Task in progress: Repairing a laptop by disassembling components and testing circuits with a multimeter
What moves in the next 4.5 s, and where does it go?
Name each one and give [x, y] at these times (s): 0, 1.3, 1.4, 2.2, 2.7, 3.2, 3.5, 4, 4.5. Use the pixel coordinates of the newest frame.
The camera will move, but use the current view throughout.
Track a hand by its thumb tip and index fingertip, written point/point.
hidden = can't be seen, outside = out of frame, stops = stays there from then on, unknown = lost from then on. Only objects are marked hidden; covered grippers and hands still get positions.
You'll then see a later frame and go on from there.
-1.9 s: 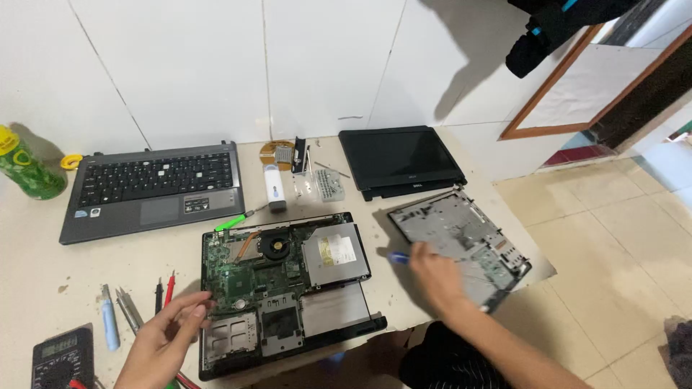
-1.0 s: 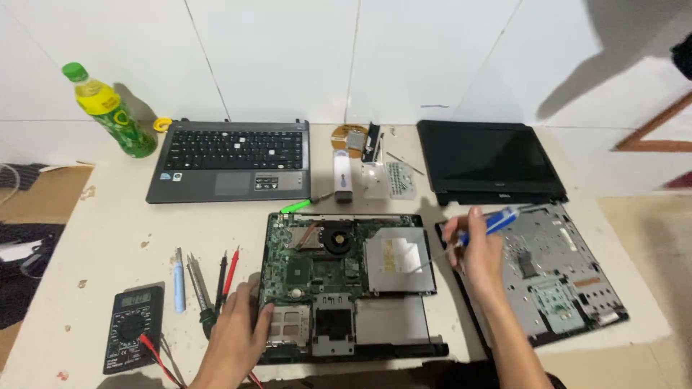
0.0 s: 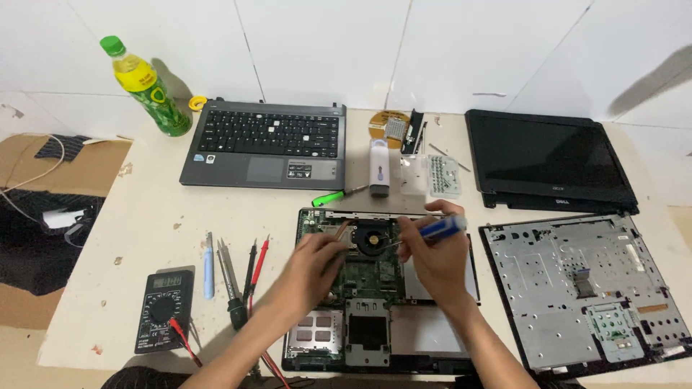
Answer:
blue-handled screwdriver: [422, 233] [420, 227] [422, 222] [363, 212] stops
left hand: [341, 262]/[349, 244] [341, 242]/[343, 247] [329, 231]/[332, 234] [362, 212]/[373, 175] [383, 214]/[367, 177] [369, 226]/[372, 206] [381, 221]/[379, 196] [381, 225]/[388, 202] [378, 225]/[384, 216]
right hand: [403, 219]/[427, 210] [430, 201]/[434, 209] [417, 199]/[429, 204] [350, 213]/[367, 221] [361, 195]/[369, 196] [364, 207]/[344, 192] [349, 208]/[345, 195] [372, 201]/[371, 176] [377, 199]/[358, 183]

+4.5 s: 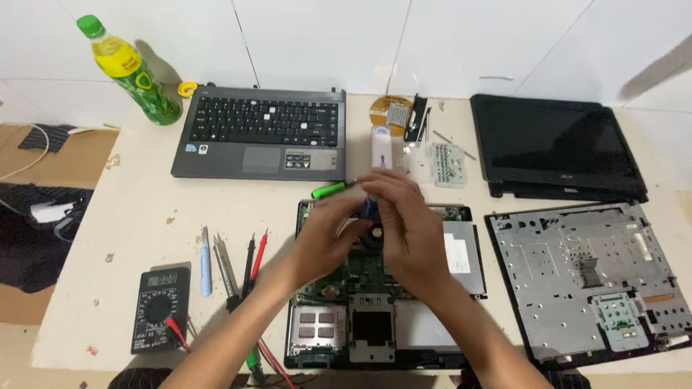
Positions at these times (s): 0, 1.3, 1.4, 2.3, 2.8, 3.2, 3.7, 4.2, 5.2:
right hand: [386, 195]/[364, 178] [368, 237]/[373, 219] [365, 237]/[370, 220] [354, 210]/[364, 193] [367, 220]/[367, 193] [370, 200]/[366, 170] [369, 195]/[374, 171] [360, 209]/[360, 191] [369, 200]/[360, 180]

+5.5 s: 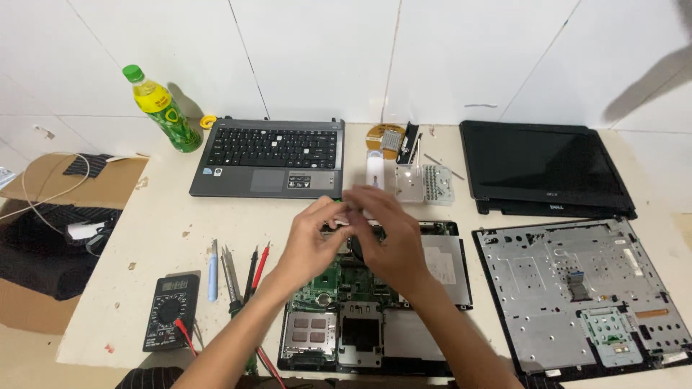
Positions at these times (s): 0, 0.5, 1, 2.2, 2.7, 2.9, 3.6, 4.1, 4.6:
blue-handled screwdriver: [353, 216] [355, 217] [349, 216] [346, 222] [310, 217] [309, 217] [307, 215] [307, 218] [295, 211]
left hand: [351, 228]/[359, 213] [357, 229]/[363, 212] [356, 229]/[365, 216] [354, 235]/[361, 237] [306, 238]/[319, 239] [306, 244]/[316, 244] [305, 243]/[314, 244] [305, 246]/[310, 245] [318, 224]/[312, 218]
right hand: [350, 210]/[346, 187] [357, 207]/[345, 188] [349, 212]/[340, 191] [340, 222]/[338, 195] [297, 208]/[299, 191] [294, 206]/[298, 189] [294, 207]/[294, 175] [297, 202]/[288, 189] [293, 203]/[288, 186]

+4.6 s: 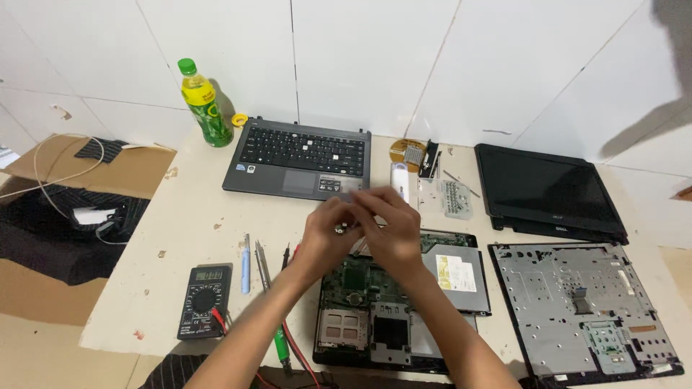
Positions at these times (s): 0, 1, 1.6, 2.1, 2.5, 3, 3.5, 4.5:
blue-handled screwdriver: [350, 212] [364, 214] [356, 225] [364, 221] [364, 218] [368, 213] [368, 211] [362, 209]
left hand: [365, 226]/[361, 220] [366, 224]/[360, 218] [371, 229]/[367, 219] [376, 226]/[374, 213] [370, 236]/[372, 218] [349, 229]/[360, 230] [366, 222]/[375, 203] [360, 217]/[362, 211]
right hand: [354, 204]/[352, 188] [361, 211]/[361, 195] [362, 214]/[358, 199] [369, 208]/[361, 189] [366, 210]/[359, 192] [379, 198]/[373, 180] [373, 196]/[368, 181] [364, 203]/[356, 185]

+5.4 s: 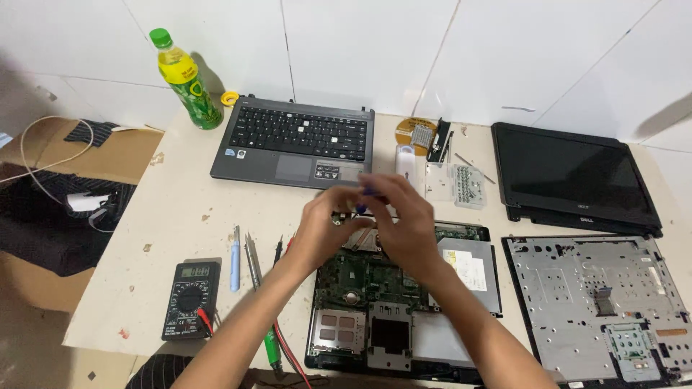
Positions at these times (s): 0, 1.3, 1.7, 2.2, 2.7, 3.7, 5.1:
blue-handled screwdriver: [363, 205] [401, 192] [399, 210] [397, 208] [399, 208] [396, 204] [403, 204]
left hand: [365, 217]/[359, 202] [389, 237]/[397, 227] [390, 232]/[390, 231] [390, 231]/[388, 231] [390, 231]/[386, 232] [407, 214]/[406, 211] [408, 215]/[396, 201]
right hand: [369, 193]/[363, 172] [396, 188]/[394, 166] [398, 198]/[394, 178] [400, 192]/[392, 178] [403, 192]/[396, 179] [396, 193]/[397, 176] [401, 193]/[404, 176]

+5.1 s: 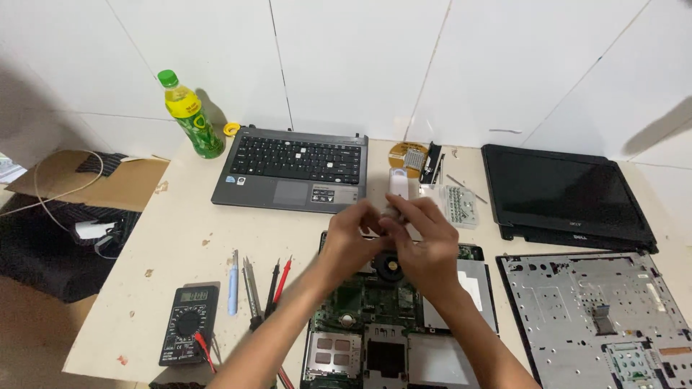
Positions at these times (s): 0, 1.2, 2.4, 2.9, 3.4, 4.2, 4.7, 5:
blue-handled screwdriver: [388, 224] [387, 226] [375, 225] [383, 226] [391, 221] [383, 217] [386, 215] [390, 209]
left hand: [395, 234]/[384, 221] [384, 228]/[378, 230] [393, 229]/[388, 228] [393, 229]/[391, 228] [398, 228]/[391, 228] [389, 227]/[391, 223] [388, 222]/[393, 223] [384, 227]/[390, 220]

